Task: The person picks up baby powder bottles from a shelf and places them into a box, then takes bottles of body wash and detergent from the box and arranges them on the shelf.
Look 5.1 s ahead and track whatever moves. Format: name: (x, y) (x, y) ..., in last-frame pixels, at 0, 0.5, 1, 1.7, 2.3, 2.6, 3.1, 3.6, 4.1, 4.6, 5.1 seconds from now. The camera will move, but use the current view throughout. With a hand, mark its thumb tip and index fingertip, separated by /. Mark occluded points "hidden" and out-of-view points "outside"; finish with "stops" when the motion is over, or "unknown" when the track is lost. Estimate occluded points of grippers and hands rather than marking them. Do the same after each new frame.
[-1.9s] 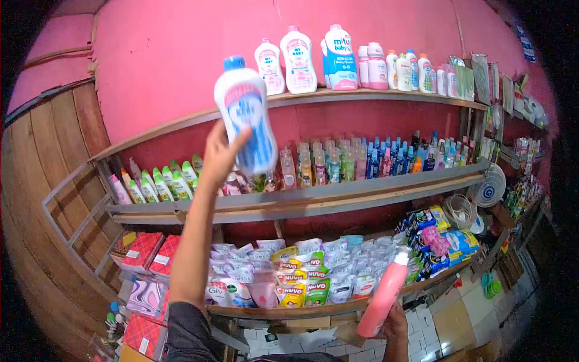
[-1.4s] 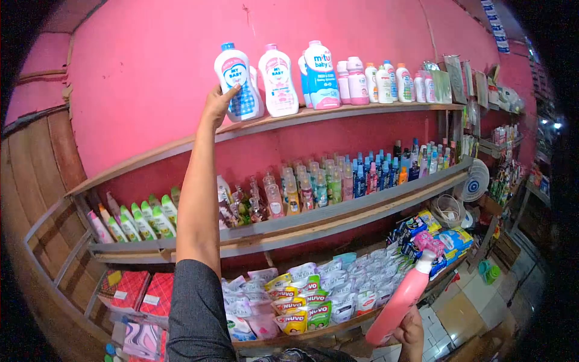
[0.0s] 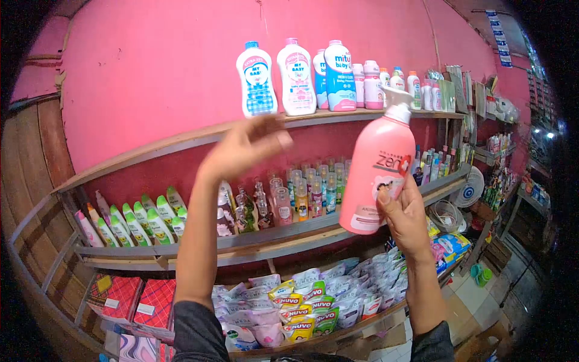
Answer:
pink Zen body wash pump bottle: (378, 170) (236, 102) (214, 91) (213, 95) stops
left hand: (291, 143)/(283, 118) (243, 143)/(237, 121) (219, 113)/(218, 105) (218, 113)/(214, 112) (218, 114)/(214, 112) (215, 114)/(212, 112) (213, 112)/(210, 114) (226, 151)/(201, 136) (399, 361)/(400, 355) (421, 350)/(422, 343) (463, 327)/(465, 322)
right hand: (381, 193)/(387, 166) (259, 130)/(274, 109) (271, 194)/(275, 175) (284, 225)/(282, 206) (338, 263)/(337, 249) (367, 302)/(365, 295) (384, 344)/(383, 344) (381, 357)/(384, 357) outside outside unknown

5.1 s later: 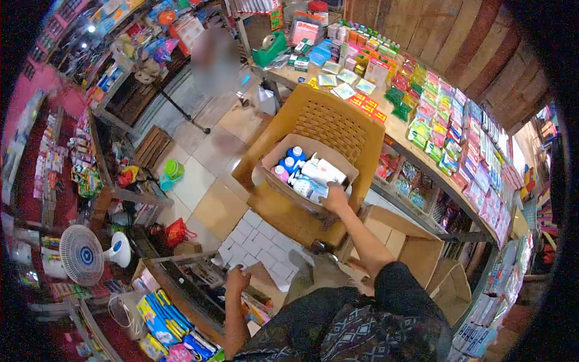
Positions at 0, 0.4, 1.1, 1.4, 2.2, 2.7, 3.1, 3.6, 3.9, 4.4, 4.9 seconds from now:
white Shinzui body wash pump bottle: (318, 173) (315, 172) (296, 197) (278, 235) (280, 251) (285, 243) (277, 298) outside outside hidden hidden
white Shinzui body wash pump bottle: (331, 171) (331, 171) (331, 171) (331, 171) (324, 171) (315, 186) (279, 253) outside outside outside outside
left hand: (250, 275)/(241, 268) (276, 293)/(269, 286) (294, 223)/(289, 218) (286, 234)/(281, 232) (292, 249)/(279, 247) (297, 243)/(289, 232) (293, 303)/(271, 288) outside outside unknown
right hand: (320, 199)/(328, 186) (321, 185)/(326, 170) (303, 213)/(304, 212) (296, 222)/(297, 217) (326, 181)/(334, 170) (320, 193)/(320, 190) (288, 264)/(278, 264) outside outside outside outside

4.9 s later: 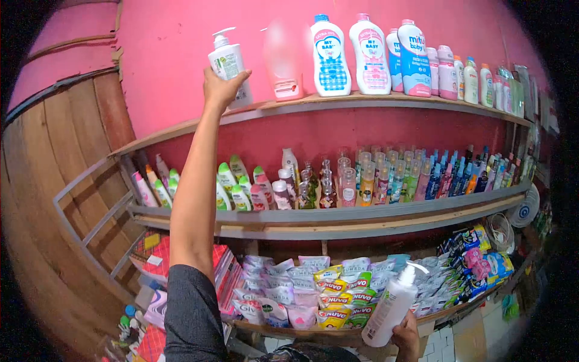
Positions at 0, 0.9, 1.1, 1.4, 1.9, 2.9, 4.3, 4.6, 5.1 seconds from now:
white Shinzui body wash pump bottle: (230, 73) (242, 78) (247, 78) stops
white Shinzui body wash pump bottle: (392, 310) (373, 294) (379, 296) (381, 295) (376, 293) (388, 295) (280, 134) (232, 124) (207, 65)
left hand: (249, 72)/(221, 71) (255, 88)/(228, 79) (250, 87)/(240, 81) (254, 93)/(243, 83) (247, 90)/(240, 83) (305, 88)/(274, 71) (268, 156)/(264, 143) (239, 142)/(237, 128) (210, 72)/(206, 68)
right hand: (397, 328)/(394, 302) (379, 315)/(379, 294) (385, 315)/(385, 294) (387, 314)/(387, 292) (381, 314)/(379, 296) (392, 316)/(390, 292) (268, 159)/(299, 124) (228, 153)/(250, 114) (241, 121)/(252, 105)

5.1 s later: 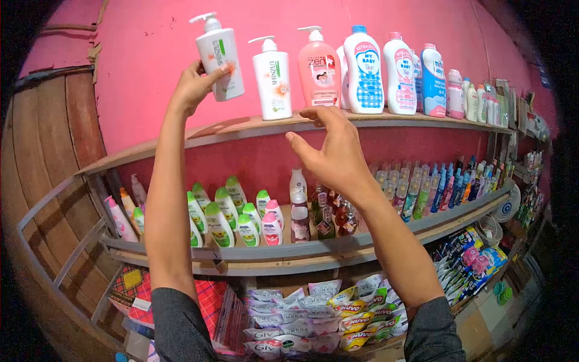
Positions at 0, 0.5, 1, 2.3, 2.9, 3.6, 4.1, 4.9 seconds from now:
white Shinzui body wash pump bottle: (221, 62) (254, 82) hidden hidden (325, 84) hidden hidden hidden
left hand: (230, 68)/(217, 65) (260, 88)/(256, 88) (270, 91)/(270, 88) (249, 107)/(250, 103) (279, 156)/(276, 126) outside/(416, 357) (474, 346)/(474, 341) (505, 329)/(506, 324)
right hand: (297, 135)/(309, 116) (288, 134)/(301, 114) (264, 145)/(280, 120) (270, 157)/(290, 123) (421, 319)/(432, 307) unknown

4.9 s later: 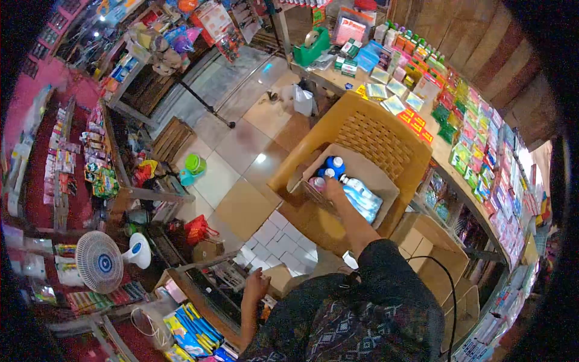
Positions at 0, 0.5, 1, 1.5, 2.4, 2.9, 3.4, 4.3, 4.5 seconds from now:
pink SoSoft detergent bottle: (317, 185) (313, 182) (319, 160) (284, 203) (257, 250) (252, 305) outside outside hidden
blue SoSoft detergent bottle: (327, 174) (327, 174) (327, 174) (327, 174) (329, 164) (285, 192) outside outside hidden
left hand: (271, 279)/(260, 270) (270, 266)/(263, 257) (300, 210)/(283, 181) (298, 215)/(290, 202) (274, 262)/(257, 247) (270, 321)/(251, 303) outside outside unknown
right hand: (320, 187)/(324, 179) (318, 182)/(317, 180) (331, 161)/(327, 146) (312, 150)/(316, 146) (336, 155)/(344, 151) (301, 150)/(297, 147) outside outside unknown

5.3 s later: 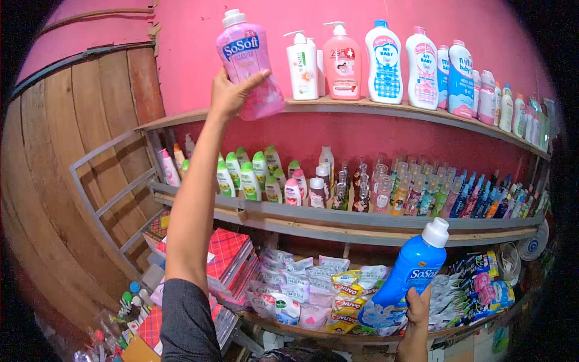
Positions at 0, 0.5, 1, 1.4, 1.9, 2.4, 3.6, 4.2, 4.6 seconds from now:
pink SoSoft detergent bottle: (249, 69) (258, 66) (264, 68) stops
blue SoSoft detergent bottle: (405, 281) (401, 282) (380, 239) (334, 155) (205, 80) (233, 67) (255, 70) (256, 72) hidden
left hand: (267, 74)/(254, 66) (266, 68)/(262, 66) (269, 71)/(268, 68) (258, 114)/(259, 96) (205, 101)/(208, 89) (236, 78)/(236, 74) (255, 89)/(259, 87) (251, 91)/(250, 86) (212, 58)/(208, 48)
right hand: (409, 291)/(416, 263) (404, 299)/(417, 274) (388, 255)/(399, 230) (340, 169)/(353, 150) (198, 74)/(212, 71) (239, 94)/(257, 84) (249, 119)/(263, 104) (246, 120)/(259, 102) (298, 185)/(316, 161)

